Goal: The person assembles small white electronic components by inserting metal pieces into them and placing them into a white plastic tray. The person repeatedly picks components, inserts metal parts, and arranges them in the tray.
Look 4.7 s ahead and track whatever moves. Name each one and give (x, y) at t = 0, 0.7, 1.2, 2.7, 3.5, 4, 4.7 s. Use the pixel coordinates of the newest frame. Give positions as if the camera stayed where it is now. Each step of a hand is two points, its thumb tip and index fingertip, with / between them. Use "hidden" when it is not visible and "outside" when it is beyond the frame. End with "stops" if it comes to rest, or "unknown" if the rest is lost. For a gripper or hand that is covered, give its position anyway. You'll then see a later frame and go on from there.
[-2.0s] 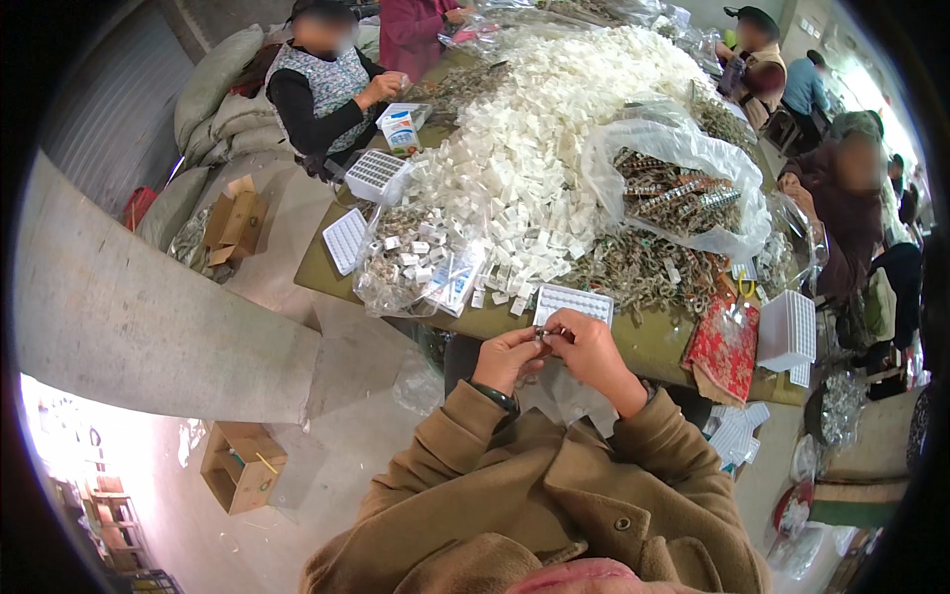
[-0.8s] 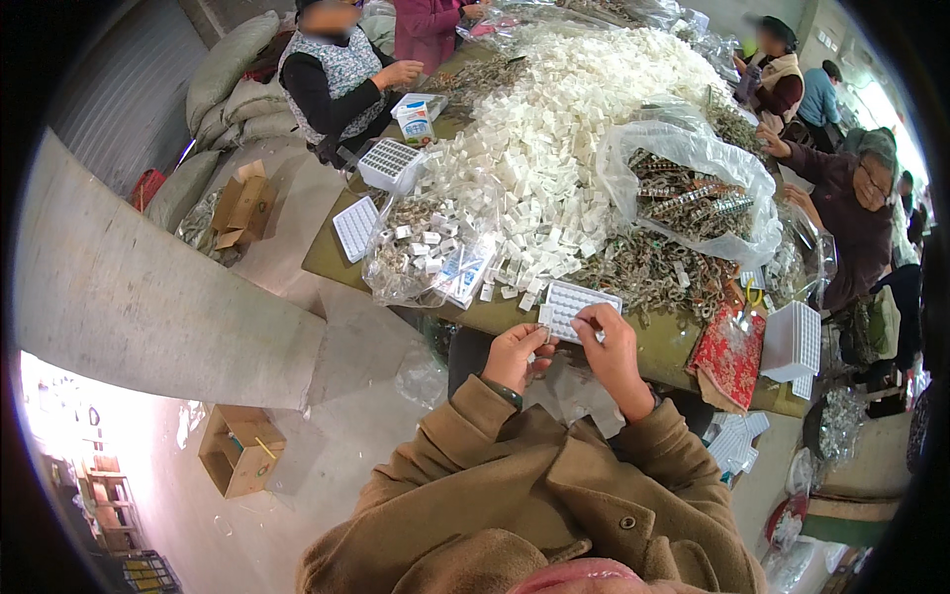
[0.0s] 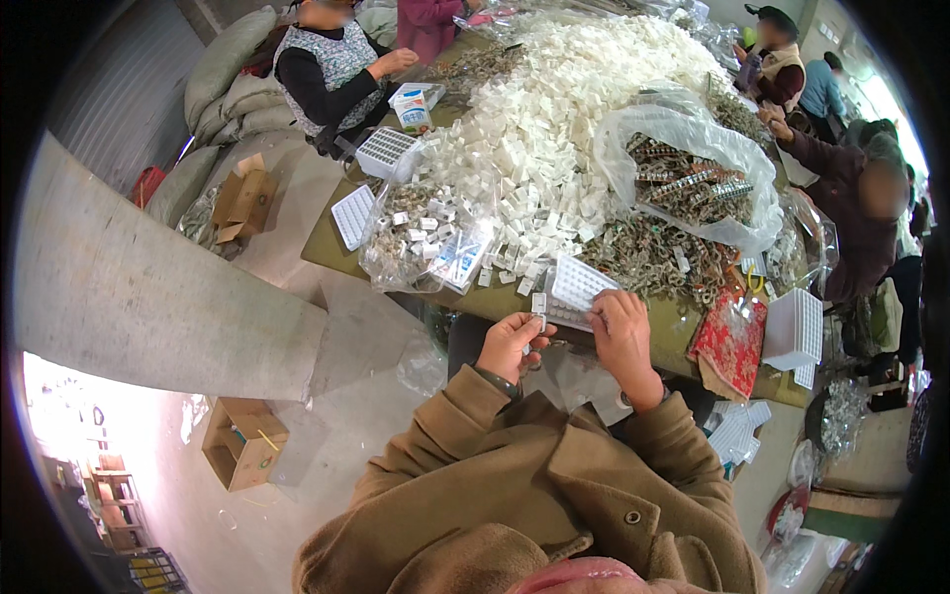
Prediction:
empty white plastic tray: (583, 284) (690, 296) (789, 397) (807, 347) (800, 361) (795, 369) (790, 375)
small white battery case with LED wire: (539, 306) (492, 299) (497, 299) (485, 302) (494, 298) (510, 305) (515, 309)
left hand: (537, 319)/(543, 322) (498, 313)/(498, 313) (502, 309)/(500, 308) (491, 310)/(489, 303) (501, 308)/(498, 300) (513, 314)/(514, 313) (517, 322)/(517, 321)
right hand: (596, 316)/(603, 310) (708, 325)/(697, 330) (773, 422)/(776, 427) (790, 363)/(807, 343) (790, 359)/(800, 330) (788, 369)/(804, 351) (806, 360)/(807, 352)

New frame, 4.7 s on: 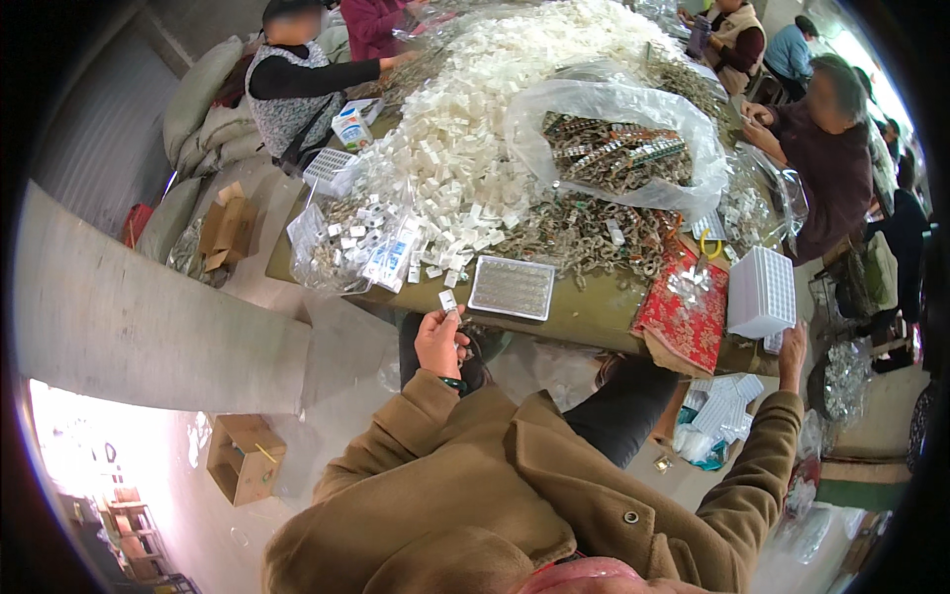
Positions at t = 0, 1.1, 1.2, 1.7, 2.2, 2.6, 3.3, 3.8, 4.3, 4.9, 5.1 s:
small white battery case with LED wire: (448, 301) (499, 318) (502, 317) (514, 314) (514, 314) (521, 317) (536, 325) (535, 328) (559, 342) (582, 340) (583, 341)
left hand: (451, 313)/(453, 312) (499, 335)/(508, 330) (500, 335)/(511, 331) (508, 329)/(517, 327) (511, 332)/(518, 325) (511, 334)/(519, 323) (520, 330)/(530, 335) (523, 321)/(536, 338) (555, 343)/(567, 344) (579, 342)/(590, 348) (580, 342)/(590, 348)
right hand: (789, 325)/(790, 316) (552, 310)/(551, 304) (550, 311)/(549, 305) (536, 325)/(536, 312) (526, 329)/(519, 322) (523, 318)/(529, 314) (541, 319)/(525, 318) (537, 338)/(535, 316) (611, 360)/(616, 340) (658, 311)/(661, 305) (654, 315)/(663, 309)

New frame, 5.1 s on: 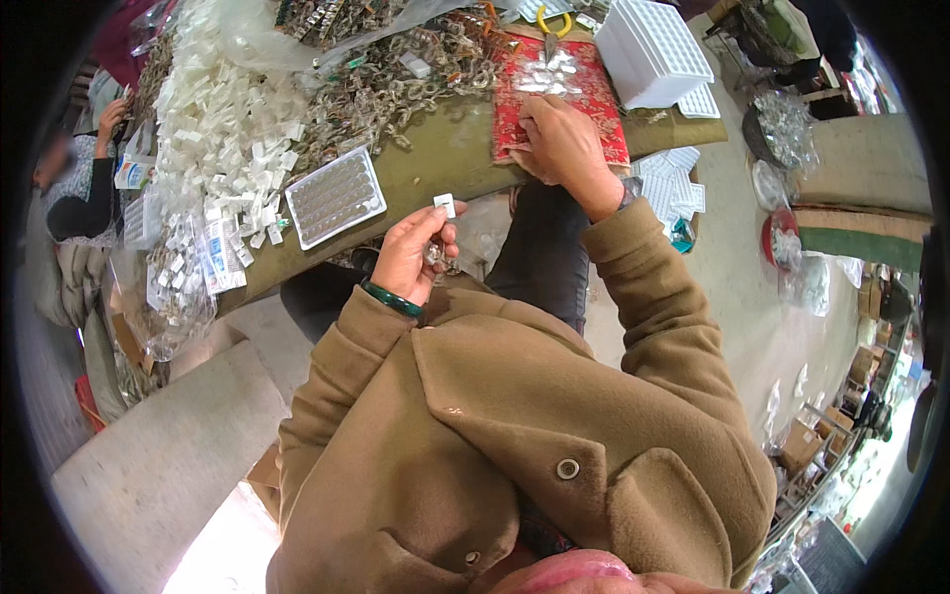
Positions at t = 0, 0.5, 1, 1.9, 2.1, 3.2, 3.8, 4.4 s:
small white battery case with LED wire: (444, 206) (450, 198) (418, 197) (401, 208) (398, 218) (157, 243) hidden hidden
left hand: (440, 210)/(459, 208) (429, 194)/(465, 194) (403, 204)/(422, 202) (386, 212)/(400, 217) (388, 218)/(401, 226) (162, 240)/(163, 227) (362, 239)/(378, 228) (381, 239)/(400, 235)
right hand: (520, 129)/(527, 117) (529, 119)/(526, 118) (432, 189)/(429, 188) (418, 202)/(415, 201) (410, 206)/(409, 204) (431, 177)/(424, 174) (413, 132)/(424, 126) (360, 123)/(360, 119)

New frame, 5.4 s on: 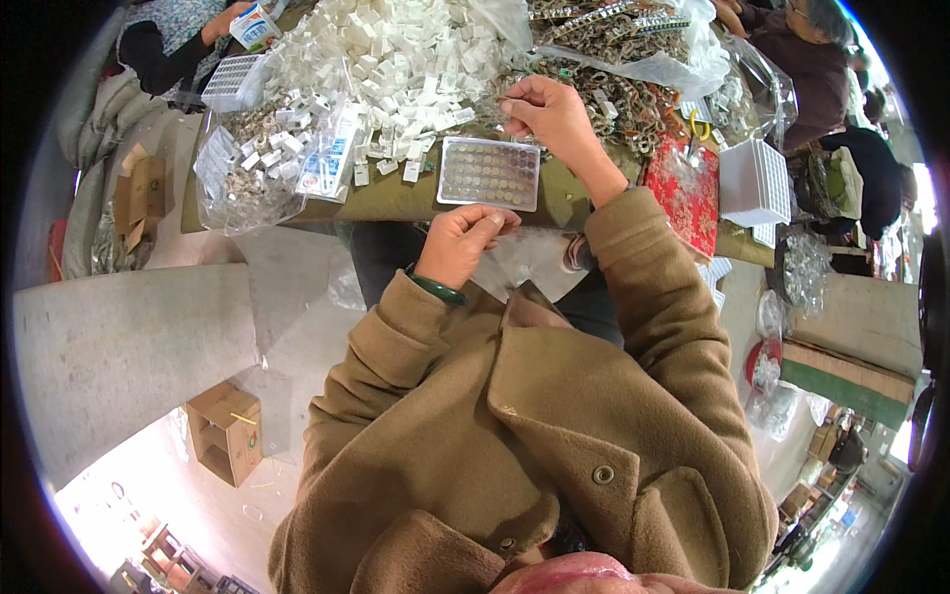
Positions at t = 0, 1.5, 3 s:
coiled LED wire with small circuit board: (497, 111) (521, 144) (515, 206)
left hand: (499, 216)/(514, 221) (516, 146)/(506, 153) (508, 215)/(507, 210)
right hand: (506, 104)/(507, 101) (543, 161)/(537, 145) (523, 203)/(525, 198)

